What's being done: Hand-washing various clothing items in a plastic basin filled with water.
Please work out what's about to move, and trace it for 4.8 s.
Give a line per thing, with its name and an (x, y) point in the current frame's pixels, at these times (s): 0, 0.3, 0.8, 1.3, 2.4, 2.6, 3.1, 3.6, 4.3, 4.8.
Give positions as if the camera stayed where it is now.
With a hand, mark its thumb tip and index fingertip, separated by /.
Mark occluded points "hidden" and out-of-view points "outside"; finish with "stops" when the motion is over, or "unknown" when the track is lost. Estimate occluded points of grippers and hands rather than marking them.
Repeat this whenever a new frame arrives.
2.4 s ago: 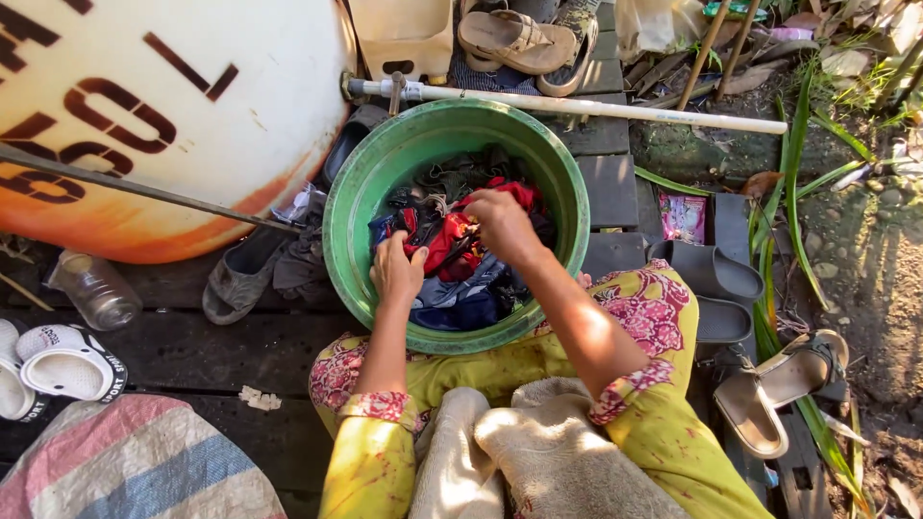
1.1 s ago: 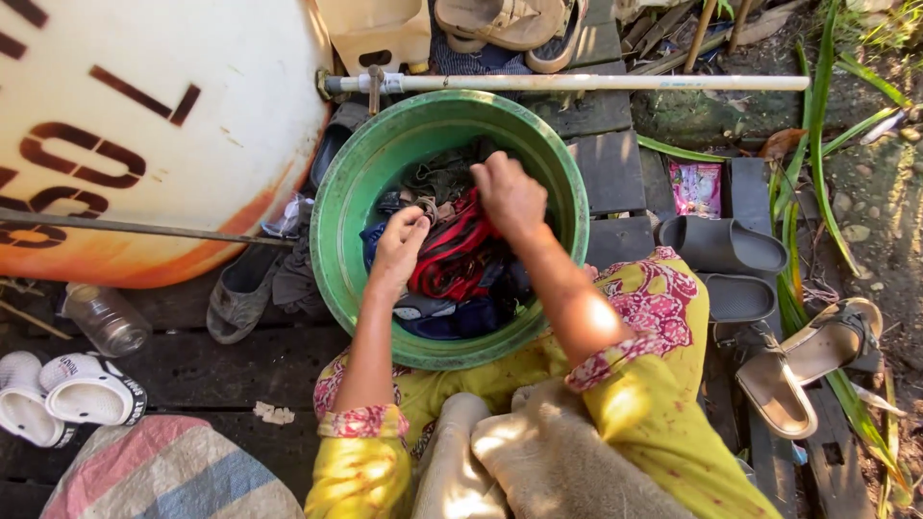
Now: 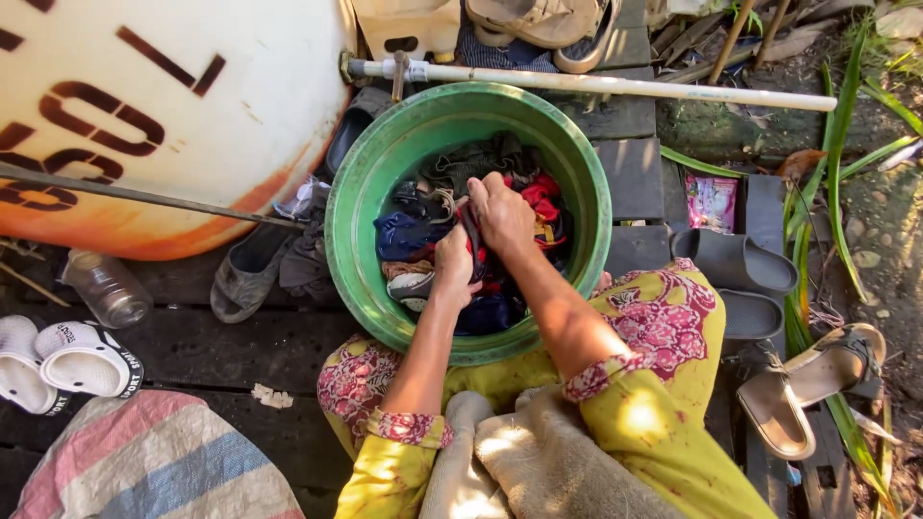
red and black garment: (505, 219) (443, 198) (468, 190) (500, 194) (492, 199) (468, 203) (472, 211) (492, 198) (470, 233) (454, 217)
left hand: (458, 218)/(480, 231) (383, 189)/(371, 182) (476, 283)/(464, 248) (439, 212)/(440, 205) (385, 198)/(401, 200) (375, 205)/(342, 196) (441, 226)/(448, 233) (451, 223)/(451, 225) (403, 242)/(401, 230) (426, 210)/(437, 203)
right hand: (474, 183)/(484, 194) (493, 147)/(503, 141) (509, 231)/(490, 200) (494, 240)/(466, 205) (467, 179)/(482, 176) (489, 265)/(519, 234) (496, 189)/(508, 163) (464, 206)/(473, 212) (454, 218)/(445, 212) (413, 193)/(437, 198)

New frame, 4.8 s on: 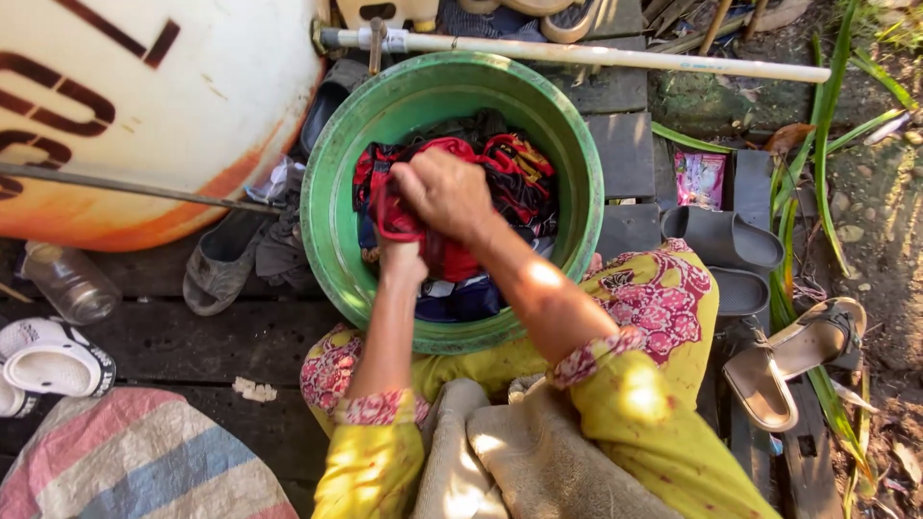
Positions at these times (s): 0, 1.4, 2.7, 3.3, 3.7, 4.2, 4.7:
red and black garment: (447, 202) (427, 150) stops
grey-blue and white garment: (440, 288) (465, 238) (472, 215) (467, 205) (455, 199) stops
brown plaid cloth: (501, 259) (501, 259) (501, 259) (501, 259) (470, 259) (473, 230) (445, 250)
left hand: (409, 192)/(420, 184) (394, 204)/(412, 210) (382, 188)/(414, 180) (392, 167)/(377, 174) (469, 287)/(453, 269) (478, 260)/(459, 216) (415, 210)/(431, 215)
right hand: (396, 174)/(421, 180) (458, 231)/(457, 184) (495, 172)/(495, 159) (518, 121)/(536, 135) (494, 300)/(503, 268) (481, 228)/(472, 199) (472, 183)/(459, 194)

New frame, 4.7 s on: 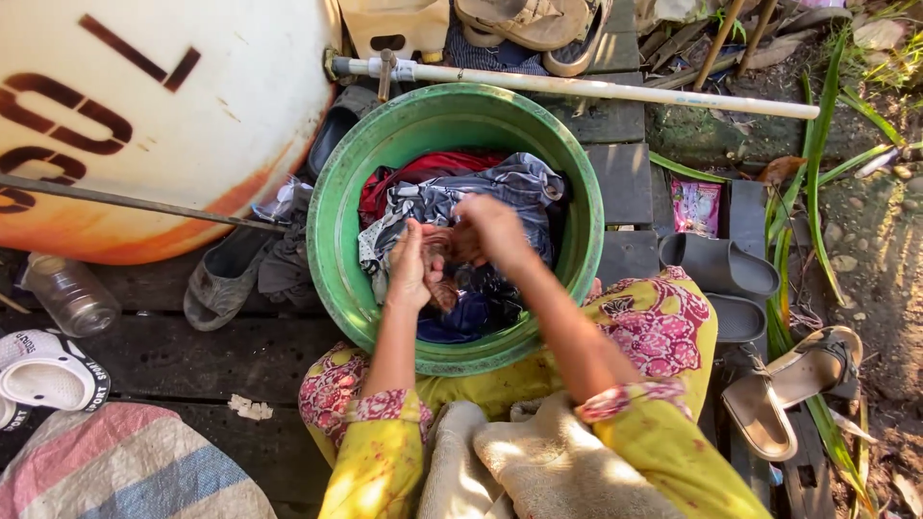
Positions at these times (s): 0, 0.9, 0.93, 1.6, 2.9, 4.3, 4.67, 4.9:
brown plaid cloth: (444, 262) (464, 203) stops
navy blue garment: (461, 320) (461, 320) (464, 306) (432, 241) (454, 226) (445, 208) (461, 210) (469, 205)
left hand: (417, 224)/(432, 230) (457, 307)/(462, 285) (453, 295)/(458, 279) (347, 235)/(368, 219) (429, 257)/(415, 261) (398, 237)/(367, 231) (402, 233)/(388, 226) (398, 216)/(390, 207)
right hand: (471, 200)/(459, 210) (496, 276)/(493, 268) (497, 283)/(490, 271) (497, 188)/(483, 178) (483, 281)/(503, 261) (512, 192)/(526, 156) (464, 269)/(492, 244) (455, 261)/(468, 253)

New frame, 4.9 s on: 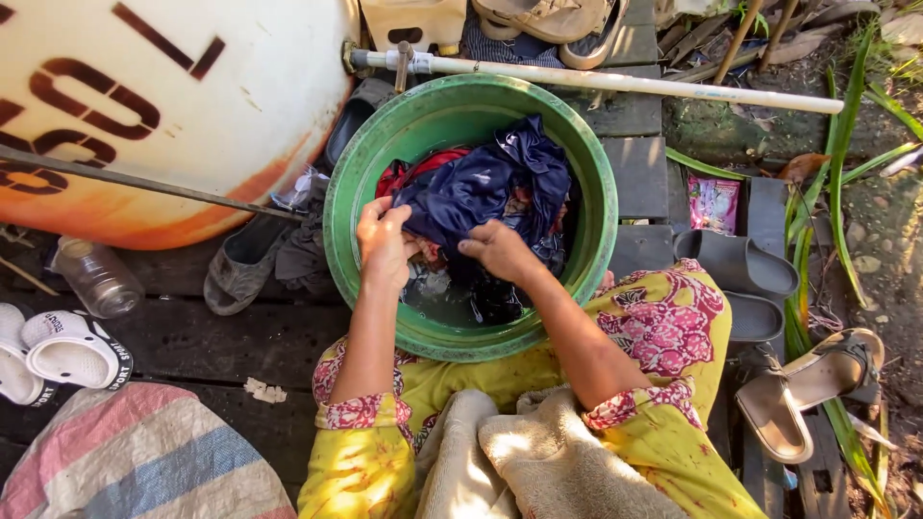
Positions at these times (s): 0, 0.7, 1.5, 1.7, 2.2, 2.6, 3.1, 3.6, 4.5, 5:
navy blue garment: (476, 195) (486, 201) (484, 199) (473, 210) (437, 246) (437, 246) (437, 246) (437, 246) (442, 255) (439, 305)
black garment with lime trim: (495, 296) (495, 296) (495, 296) (495, 296) (471, 298) (456, 305) (336, 267) (451, 205) (430, 220) (425, 285)
left hand: (404, 207)/(397, 198) (416, 218)/(428, 228) (400, 228)/(417, 217) (412, 261)/(428, 242) (448, 314)/(454, 276) (473, 316)/(461, 256) (446, 244)/(437, 230) (436, 194)/(417, 163) (453, 244)/(443, 223) (453, 265)/(438, 240)
right hand: (460, 253)/(473, 246) (439, 214)/(454, 226) (534, 204)/(526, 184) (537, 236)/(521, 212) (494, 300)/(502, 289) (486, 265)/(504, 245) (486, 60)/(472, 44) (501, 186)/(497, 138) (488, 255)/(466, 224) (531, 223)/(504, 225)

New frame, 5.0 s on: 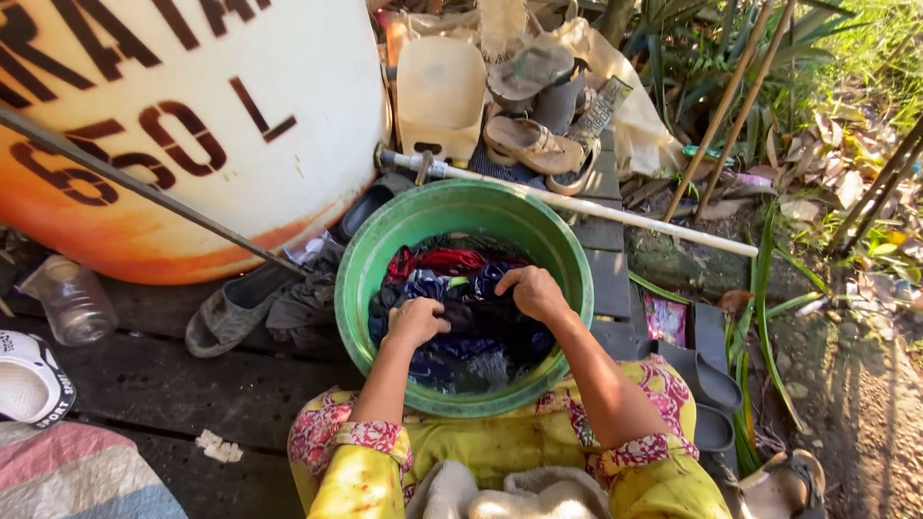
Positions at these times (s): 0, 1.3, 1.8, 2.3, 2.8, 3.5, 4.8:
navy blue garment: (459, 332) (441, 223) stops
black garment with lime trim: (464, 300) (470, 263) (453, 272) (473, 285) (479, 267) (459, 254) (439, 250)
left hand: (448, 320)/(437, 297) (456, 249)/(456, 244) (455, 240)/(470, 254) (442, 283)/(424, 276) (442, 307)/(432, 270) (433, 234)/(458, 242) (396, 228)/(416, 225)
right hand: (524, 290)/(500, 289) (469, 256)/(475, 238) (468, 234)/(469, 248) (494, 226)/(498, 223) (513, 224)/(508, 223) (441, 255)/(442, 245) (460, 262)/(461, 246)

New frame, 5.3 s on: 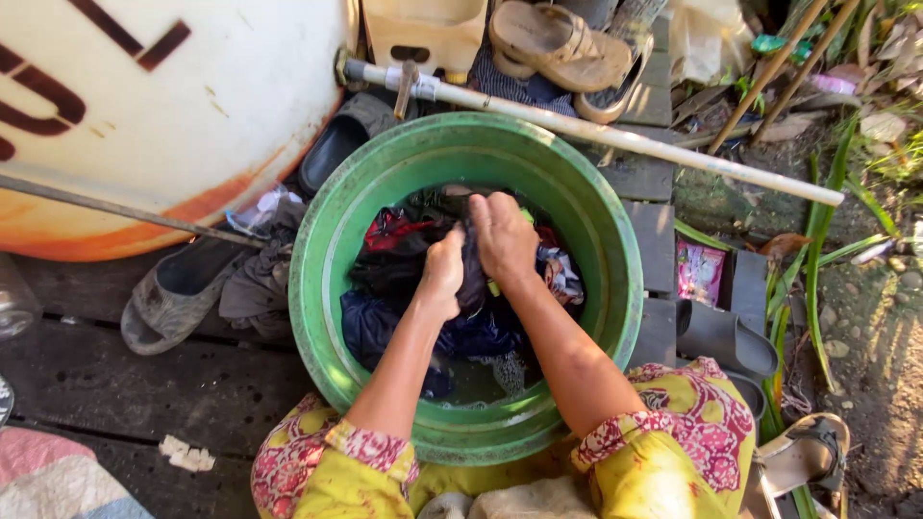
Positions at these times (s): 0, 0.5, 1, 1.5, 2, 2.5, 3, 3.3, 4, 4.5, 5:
black garment with lime trim: (459, 252) (471, 232) (455, 236) (477, 228) (432, 245) (470, 251) (442, 235) (411, 228) (422, 242) (470, 222) (455, 237)
left hand: (459, 223)/(478, 238) (438, 260)/(431, 233) (404, 202)/(423, 200) (439, 221)/(412, 192) (390, 223)/(387, 205) (438, 226)/(457, 224) (434, 271)/(407, 259) (337, 209)/(346, 203) (348, 212)/(355, 219) (462, 236)/(443, 212) (416, 197)/(426, 203)
right hand: (475, 202)/(488, 213) (475, 218)/(481, 196) (486, 215)/(480, 178) (526, 169)/(536, 184) (475, 230)/(471, 210) (459, 220)/(464, 211) (465, 221)/(465, 210) (473, 235)/(465, 217) (473, 236)/(471, 194) (490, 195)/(508, 181) (482, 186)/(489, 193)

